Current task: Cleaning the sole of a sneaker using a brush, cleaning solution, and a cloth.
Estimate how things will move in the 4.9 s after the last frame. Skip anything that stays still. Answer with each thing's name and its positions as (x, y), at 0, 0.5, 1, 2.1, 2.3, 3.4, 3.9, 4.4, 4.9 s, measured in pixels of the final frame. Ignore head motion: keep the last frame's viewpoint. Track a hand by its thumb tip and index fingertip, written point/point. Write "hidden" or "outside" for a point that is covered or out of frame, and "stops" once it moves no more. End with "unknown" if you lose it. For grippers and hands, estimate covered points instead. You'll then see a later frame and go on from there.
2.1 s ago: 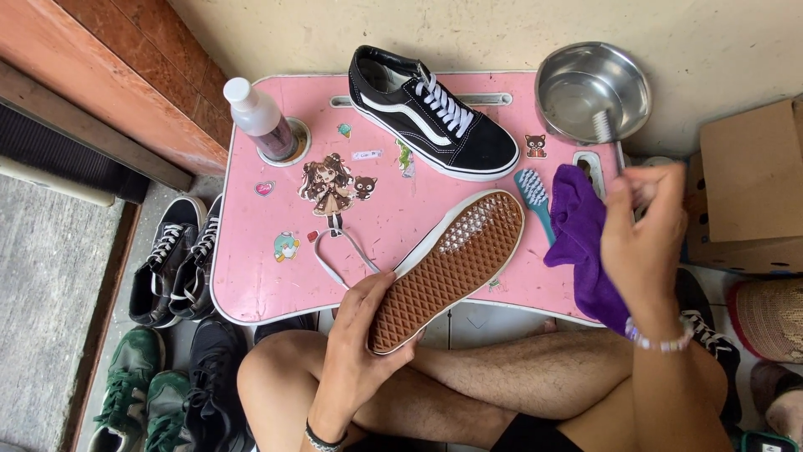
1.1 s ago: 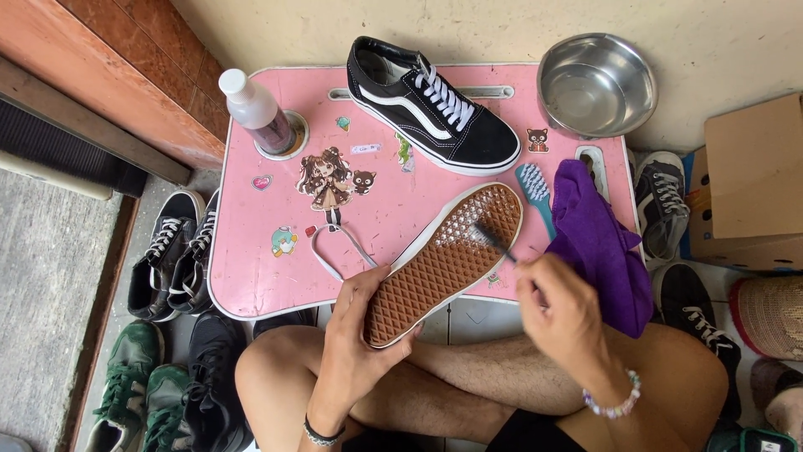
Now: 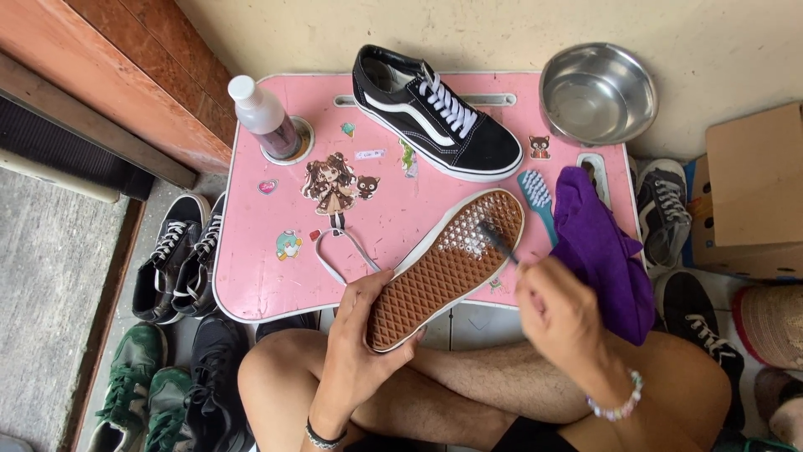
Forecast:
black toothbrush: (511, 256) (514, 259) (519, 259) (521, 260) (525, 262) (488, 296) (472, 303) (468, 290) (472, 288)
left hand: (417, 338)/(392, 274) (419, 339)/(394, 275) (421, 336)/(394, 273) (419, 337)/(393, 274) (420, 337)/(393, 276) (422, 339)/(403, 294) stops
right hand: (516, 278)/(521, 286) (518, 281)/(520, 282) (522, 278)/(525, 282) (520, 289)/(521, 292) (533, 281)/(535, 284) (501, 318)/(504, 320) (490, 334)/(485, 326) (485, 318)/(479, 311) (489, 321)/(484, 311)

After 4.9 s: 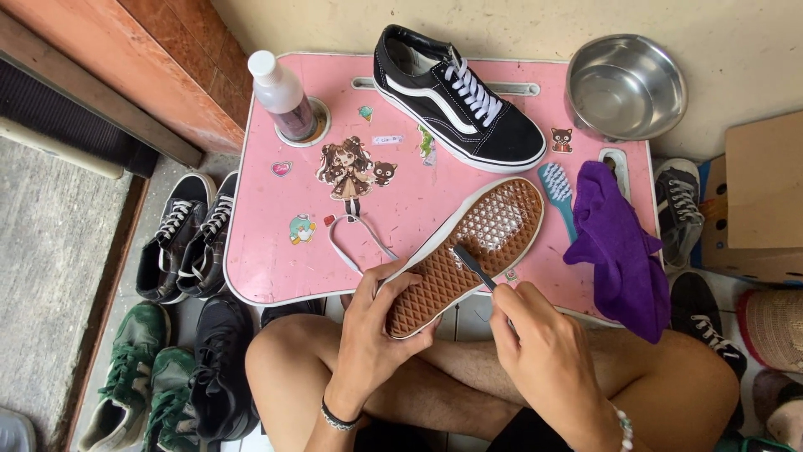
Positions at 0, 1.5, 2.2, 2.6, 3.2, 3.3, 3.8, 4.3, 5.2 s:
black toothbrush: (487, 280) (483, 278) (486, 273) (487, 285) (545, 251) (524, 268) (533, 255) (548, 228) (540, 264)
right hand: (503, 314)/(499, 304) (501, 307)/(497, 305) (503, 297)/(498, 290) (500, 310)/(501, 309) (550, 272)/(554, 268) (527, 289)/(531, 289) (534, 271)/(536, 275) (549, 245)/(549, 248) (543, 280)/(548, 279)

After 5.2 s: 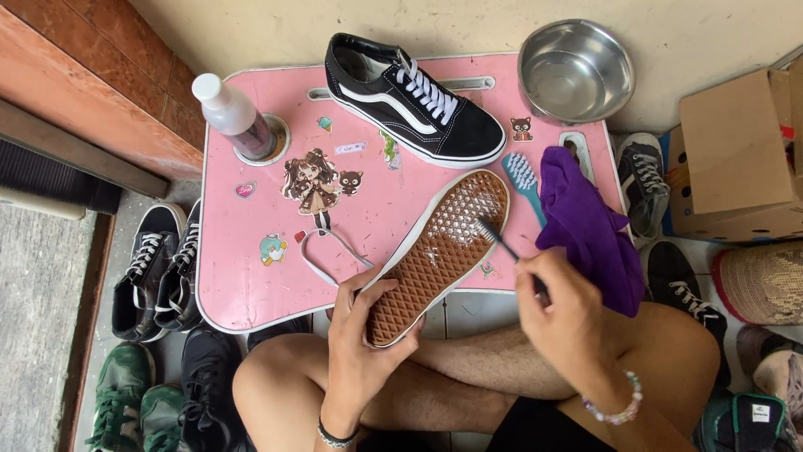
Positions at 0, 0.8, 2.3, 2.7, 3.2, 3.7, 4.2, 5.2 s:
black toothbrush: (511, 254) (608, 104) (597, 126) (575, 159) (519, 247) (512, 264) (527, 250) (554, 244)
right hand: (515, 269)/(520, 268) (627, 125)/(618, 108) (614, 154)/(616, 139) (596, 184)/(590, 165) (536, 271)/(530, 239) (536, 292)/(525, 260) (550, 275)/(541, 248) (574, 276)/(571, 246)

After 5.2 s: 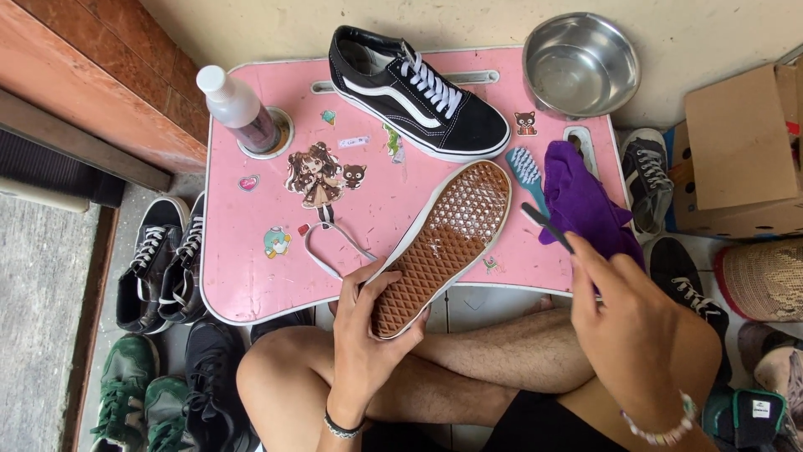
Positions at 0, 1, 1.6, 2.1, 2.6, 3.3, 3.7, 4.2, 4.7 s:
black toothbrush: (558, 236) (522, 200) (516, 198) (522, 206) (518, 203) (514, 202) (519, 209) (526, 219) (526, 222)
left hand: (425, 318)/(398, 276) (427, 317)/(399, 273) (426, 316)/(398, 271) (428, 318)/(401, 273) (425, 318)/(396, 259) stops
right hand: (578, 268)/(575, 238) (539, 221)/(530, 193) (527, 222)/(523, 194) (532, 231)/(529, 200) (528, 227)/(526, 197) (526, 228)/(521, 198) (529, 233)/(528, 201) (539, 247)/(535, 219) (540, 251)/(537, 225)

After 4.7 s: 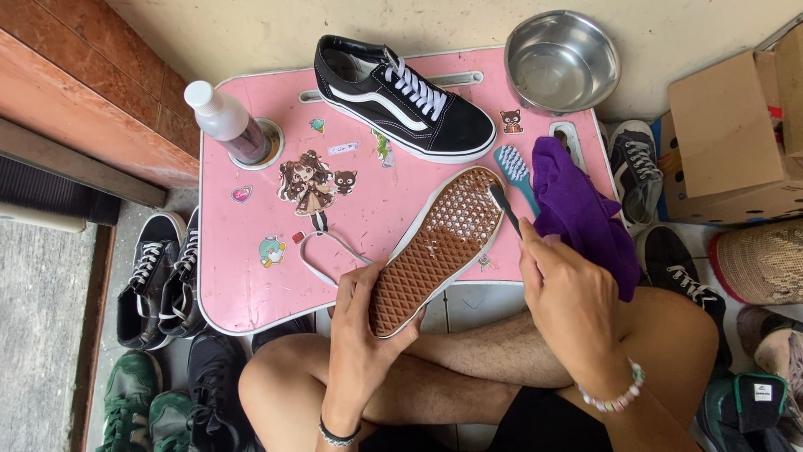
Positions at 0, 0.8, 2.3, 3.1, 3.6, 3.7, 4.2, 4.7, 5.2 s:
black toothbrush: (514, 221) (499, 204) (576, 73) (549, 66) (547, 69) (549, 69) (583, 106) (569, 133) (479, 208)
right hand: (529, 249)/(526, 223) (509, 224)/(505, 200) (593, 101)/(584, 62) (566, 84)/(554, 66) (564, 85)/(552, 70) (566, 84)/(556, 68) (596, 130)/(592, 116) (587, 160)/(582, 144) (503, 232)/(488, 203)

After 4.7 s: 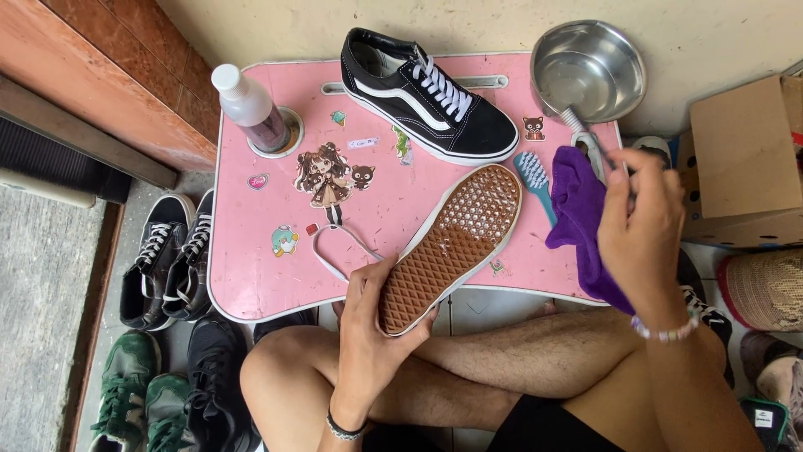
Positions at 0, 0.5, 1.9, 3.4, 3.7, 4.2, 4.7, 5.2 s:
black toothbrush: (598, 147) (499, 214) (521, 223) (488, 260) (496, 251) (482, 257) (477, 261) (476, 247)
right hand: (614, 176)/(611, 160) (521, 241)/(509, 211) (538, 254)/(529, 224) (512, 282)/(500, 254) (525, 274)/(508, 249) (504, 281)/(494, 254) (500, 287)/(486, 258) (502, 269)/(488, 243)

